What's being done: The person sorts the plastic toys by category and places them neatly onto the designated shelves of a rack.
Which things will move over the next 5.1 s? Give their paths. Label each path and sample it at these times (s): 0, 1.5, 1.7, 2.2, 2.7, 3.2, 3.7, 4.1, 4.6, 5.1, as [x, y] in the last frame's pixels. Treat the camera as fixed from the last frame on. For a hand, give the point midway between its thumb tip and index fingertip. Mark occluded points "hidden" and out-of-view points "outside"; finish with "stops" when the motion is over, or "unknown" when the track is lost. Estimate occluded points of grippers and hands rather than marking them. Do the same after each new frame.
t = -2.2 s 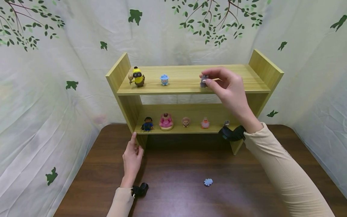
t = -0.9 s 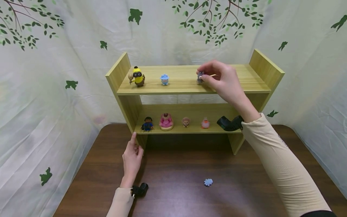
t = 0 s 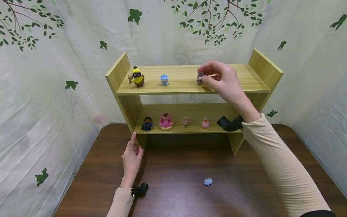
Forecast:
right hand: [195, 74] [217, 90] [217, 95] [215, 107] [211, 121] [206, 133] [204, 145] [204, 152] [204, 162] [202, 172]

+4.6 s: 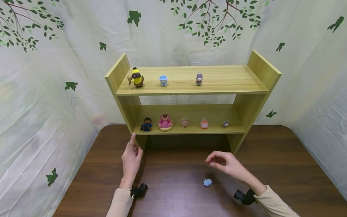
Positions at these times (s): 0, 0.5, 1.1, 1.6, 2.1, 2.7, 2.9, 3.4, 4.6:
small blue-hat figurine: [207, 183] [207, 183] [207, 182] [207, 182] [208, 183] [207, 171] [208, 166] [209, 157] [215, 138]
right hand: [203, 163] [201, 173] [201, 183] [200, 186] [200, 184] [200, 170] [202, 166] [203, 156] [210, 137]

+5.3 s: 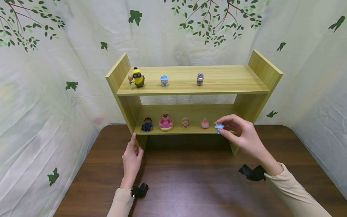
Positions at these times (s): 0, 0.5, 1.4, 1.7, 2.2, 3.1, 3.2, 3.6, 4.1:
small blue-hat figurine: [219, 128] [223, 119] [232, 98] [235, 92] [237, 82] [234, 78] stops
right hand: [214, 129] [218, 118] [228, 98] [230, 91] [232, 80] [229, 76] stops

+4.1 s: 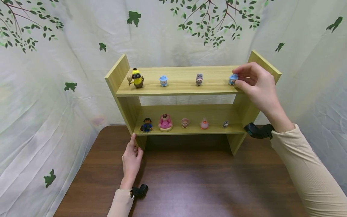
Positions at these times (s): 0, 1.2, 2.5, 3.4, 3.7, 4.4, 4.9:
left hand: [131, 141] [131, 141] [131, 143] [136, 144] [145, 147] [169, 158] [172, 158]
right hand: [230, 77] [245, 84] [220, 133] [209, 145] [205, 148] [197, 156] unknown

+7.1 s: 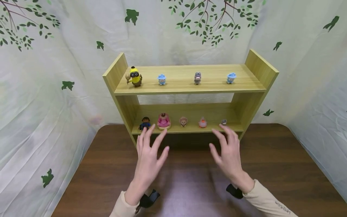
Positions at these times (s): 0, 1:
pink-dress princess figurine: [164, 121] [180, 161]
left hand: [163, 138] [182, 156]
right hand: [204, 136] [180, 154]

